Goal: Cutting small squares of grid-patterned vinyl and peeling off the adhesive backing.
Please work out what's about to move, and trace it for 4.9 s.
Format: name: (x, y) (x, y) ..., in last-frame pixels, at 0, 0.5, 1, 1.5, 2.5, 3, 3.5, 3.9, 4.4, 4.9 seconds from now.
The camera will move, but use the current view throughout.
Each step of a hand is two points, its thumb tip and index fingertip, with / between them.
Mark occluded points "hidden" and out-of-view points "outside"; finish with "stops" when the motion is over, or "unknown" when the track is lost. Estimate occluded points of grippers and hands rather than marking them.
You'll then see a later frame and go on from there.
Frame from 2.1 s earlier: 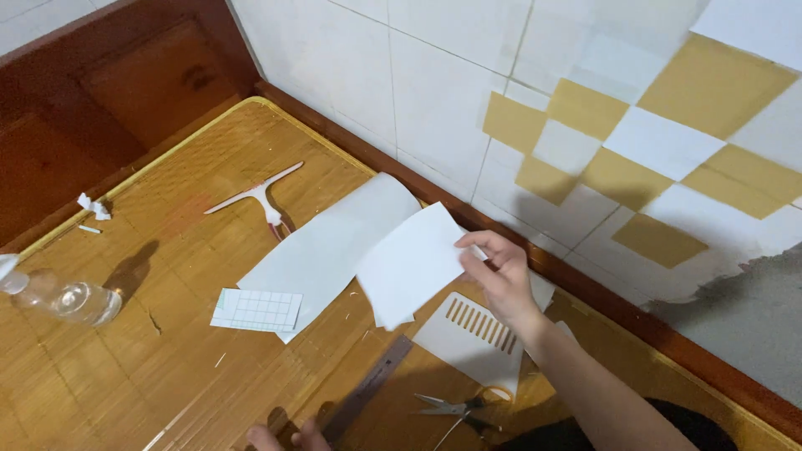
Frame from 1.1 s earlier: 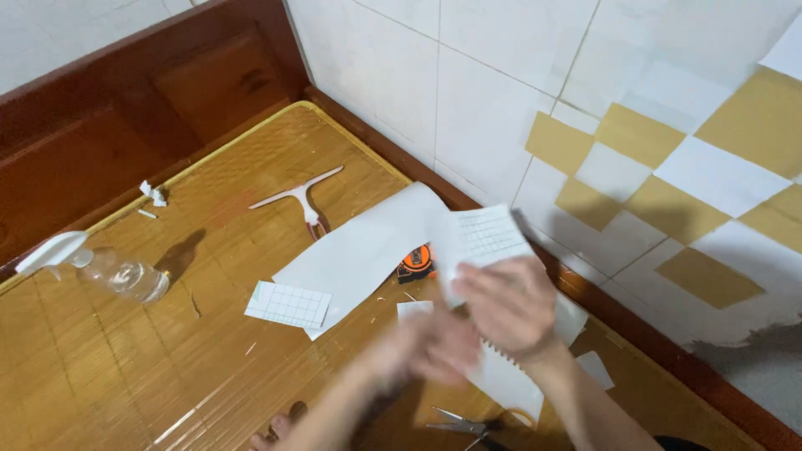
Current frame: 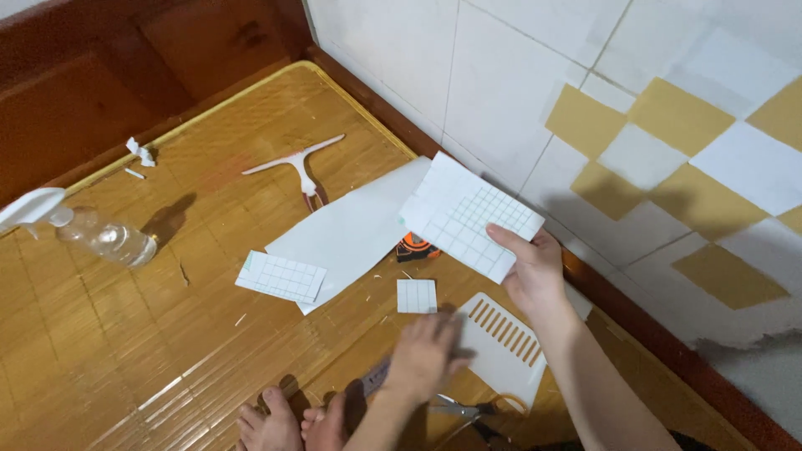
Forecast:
large grid-backed vinyl sheet: (471, 218) (478, 219) (474, 221) (473, 224) (487, 221) (482, 263) (436, 301) stops
grid-backed vinyl strip: (281, 277) (281, 277) (281, 277) (281, 277) (374, 253) (438, 263) (444, 276) (450, 248) (404, 218) (359, 266)
orange and black scissors: (476, 411) (449, 404) (473, 351) (462, 366) (452, 363) (452, 363) (452, 363) (454, 364) (369, 312) (306, 326)
left hand: (467, 360)/(456, 318) (488, 408)/(487, 394) (239, 389)/(224, 380) (440, 383)/(449, 357) (372, 274)/(366, 258) (417, 284)/(433, 279) (413, 290)/(395, 246) (422, 370)/(437, 341) (357, 340)/(357, 308) (326, 337)/(323, 317)
right hand: (496, 234)/(501, 216) (499, 236)/(501, 220) (488, 235)/(499, 219) (492, 237)/(503, 220) (498, 231)/(513, 215) (491, 238)/(496, 222) (473, 262)/(474, 250) (478, 255)/(481, 238) (426, 237)/(429, 223) (379, 279)/(381, 265)

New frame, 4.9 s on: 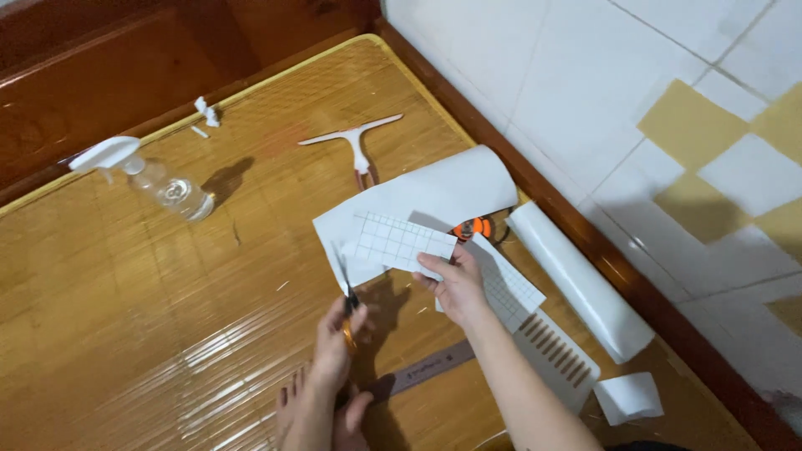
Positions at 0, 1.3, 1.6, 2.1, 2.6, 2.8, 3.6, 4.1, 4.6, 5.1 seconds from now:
grid-backed vinyl strip: (405, 244) (401, 265) (399, 270) (395, 280) (393, 285) stops
orange and black scissors: (350, 298) (382, 319) stops
left hand: (366, 311)/(364, 292) (394, 345)/(387, 324) (388, 344)/(387, 327) (386, 347)/(385, 337) (385, 351)/(386, 343) (385, 351)/(384, 344) (383, 346)/(385, 339) stops
right hand: (424, 260)/(427, 246) (418, 280)/(423, 266) (414, 285)/(421, 273) (405, 289)/(420, 282) (404, 296)/(420, 283) stops

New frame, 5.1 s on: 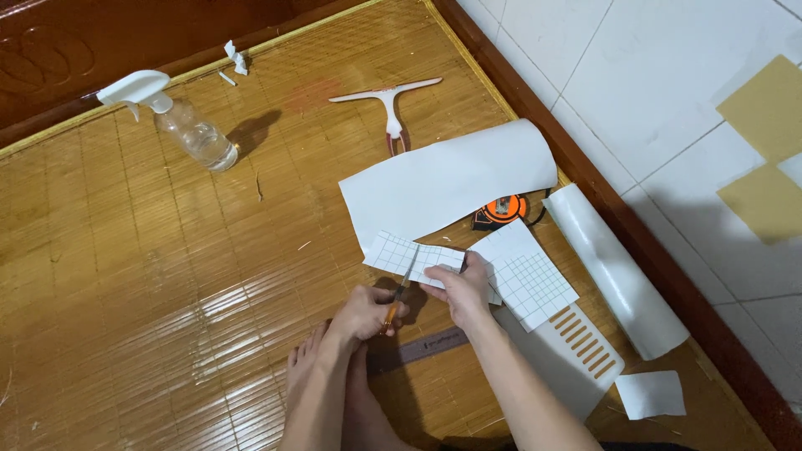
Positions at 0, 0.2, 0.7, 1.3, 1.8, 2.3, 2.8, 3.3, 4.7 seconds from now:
grid-backed vinyl strip: (416, 258) (415, 259) (417, 260) (425, 263) (435, 282) (430, 280) (441, 245) (444, 255) (436, 284)
small grid-backed vinyl square: hidden hidden hidden hidden (390, 257) (390, 257) (390, 257) (390, 257) (415, 259)
orange and black scissors: (400, 292) (399, 293) (400, 289) (401, 285) (375, 266) (371, 266) (384, 265) (383, 252) (353, 257)
left hand: (403, 312)/(400, 305) (403, 312)/(398, 303) (406, 308)/(398, 299) (403, 306)/(403, 299) (398, 287)/(392, 269) (399, 285)/(385, 266) (390, 290)/(380, 271) (383, 277)/(371, 265) (387, 272)/(370, 260)
right hand: (425, 272)/(447, 258) (425, 272)/(448, 258) (422, 274)/(449, 257) (422, 273)/(447, 256) (433, 293)/(438, 280) (431, 288)/(445, 286) (471, 258)/(442, 248) (422, 276)/(439, 256) (431, 265)/(428, 272)

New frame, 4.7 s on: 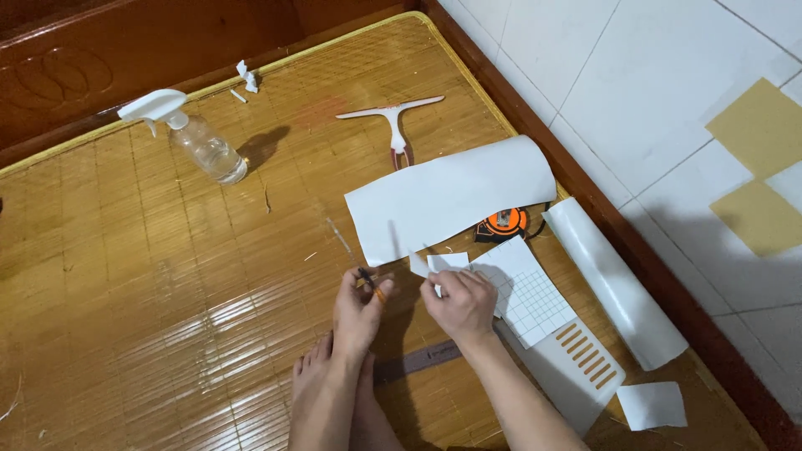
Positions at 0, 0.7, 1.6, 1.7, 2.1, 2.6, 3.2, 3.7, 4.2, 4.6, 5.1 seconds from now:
small grid-backed vinyl square: (421, 267) (421, 283) (435, 268) (431, 267) (432, 268) (424, 277) (434, 282) (462, 262) (474, 261) stops
orange and black scissors: (358, 268) (376, 251) (380, 261) (380, 261) (379, 266) (375, 273) (389, 274) (420, 283) (427, 290) stops
left hand: (392, 282)/(375, 271) (409, 277)/(386, 253) (414, 292)/(395, 271) (413, 291)/(392, 270) (399, 285)/(393, 271) (404, 292)/(390, 277) (414, 297)/(401, 281) (432, 317)/(420, 295) (435, 323)/(428, 306) stops
right hand: (435, 277)/(432, 283) (423, 292)/(437, 297) (453, 278)/(442, 275) (456, 280)/(439, 258) (441, 274)/(449, 259) (442, 281)/(430, 270) (445, 279)/(443, 268) (457, 267)/(465, 252) (458, 260)/(467, 240) (462, 262)/(470, 239) (466, 264)/(471, 241)

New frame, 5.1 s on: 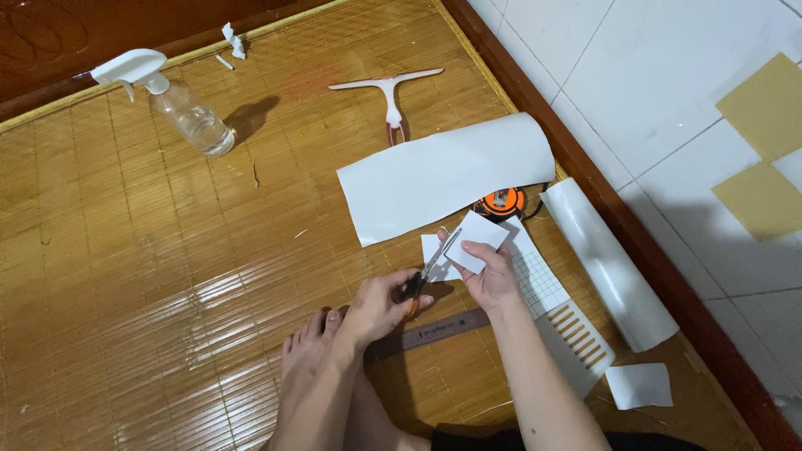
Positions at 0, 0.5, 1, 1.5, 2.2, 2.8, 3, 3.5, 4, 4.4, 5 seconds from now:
small grid-backed vinyl square: (476, 242) (468, 243) (466, 243) (462, 245) (454, 250) (453, 252) (454, 248) (476, 233) (487, 230) stops
orange and black scissors: (424, 272) (423, 271) (422, 271) (421, 268) (418, 268) (395, 252) (379, 253) (408, 250) (425, 267) stops
left hand: (429, 305)/(423, 283) (428, 304)/(422, 283) (422, 305)/(422, 280) (423, 303)/(421, 279) (422, 300)/(420, 280) (408, 280)/(397, 262) (398, 274)/(374, 260) (412, 282)/(402, 253) (416, 304)/(423, 267) stops
right hand: (465, 244)/(471, 220) (458, 239)/(460, 226) (456, 240)/(460, 226) (451, 244)/(456, 227) (443, 250)/(449, 233) (443, 252)/(449, 237) (441, 253)/(447, 240) (466, 237)/(473, 219) (475, 234)/(486, 209) (476, 234)/(486, 211) (470, 238)/(482, 218)

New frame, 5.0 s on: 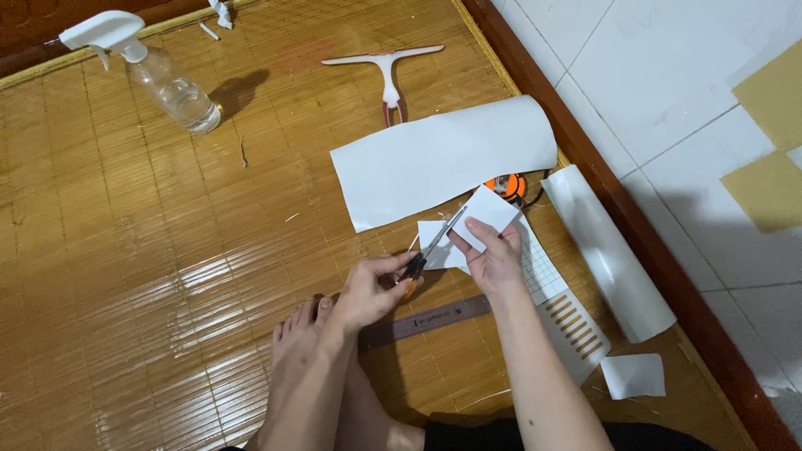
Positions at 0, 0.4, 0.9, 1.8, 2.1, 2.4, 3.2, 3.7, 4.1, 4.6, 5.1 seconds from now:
small grid-backed vinyl square: (484, 218) (480, 219) (474, 222) (464, 226) (458, 229) (455, 231) (453, 227) (438, 242) (421, 251) (430, 245) (420, 244)
orange and black scissors: (424, 254) (422, 254) (422, 254) (418, 250) (417, 246) (416, 246) (382, 235) (373, 224) (361, 233) (357, 233) (376, 236)
left hand: (409, 289)/(416, 257) (410, 290)/(415, 257) (410, 286)/(415, 254) (409, 283)/(412, 251) (408, 282)/(410, 249) (408, 281)/(410, 248) (387, 263)/(375, 244) (379, 248)/(375, 228) (393, 252)/(379, 231) (396, 254)/(375, 234) (413, 265)/(392, 240)
right hand: (471, 224)/(483, 203) (463, 226)/(478, 209) (459, 229)/(473, 213) (445, 234)/(459, 217) (439, 238)/(451, 219) (435, 240)/(446, 222) (437, 238)/(449, 221) (439, 237)/(428, 233) (428, 232)/(413, 233) (446, 247)/(429, 238) (429, 259)/(419, 241)

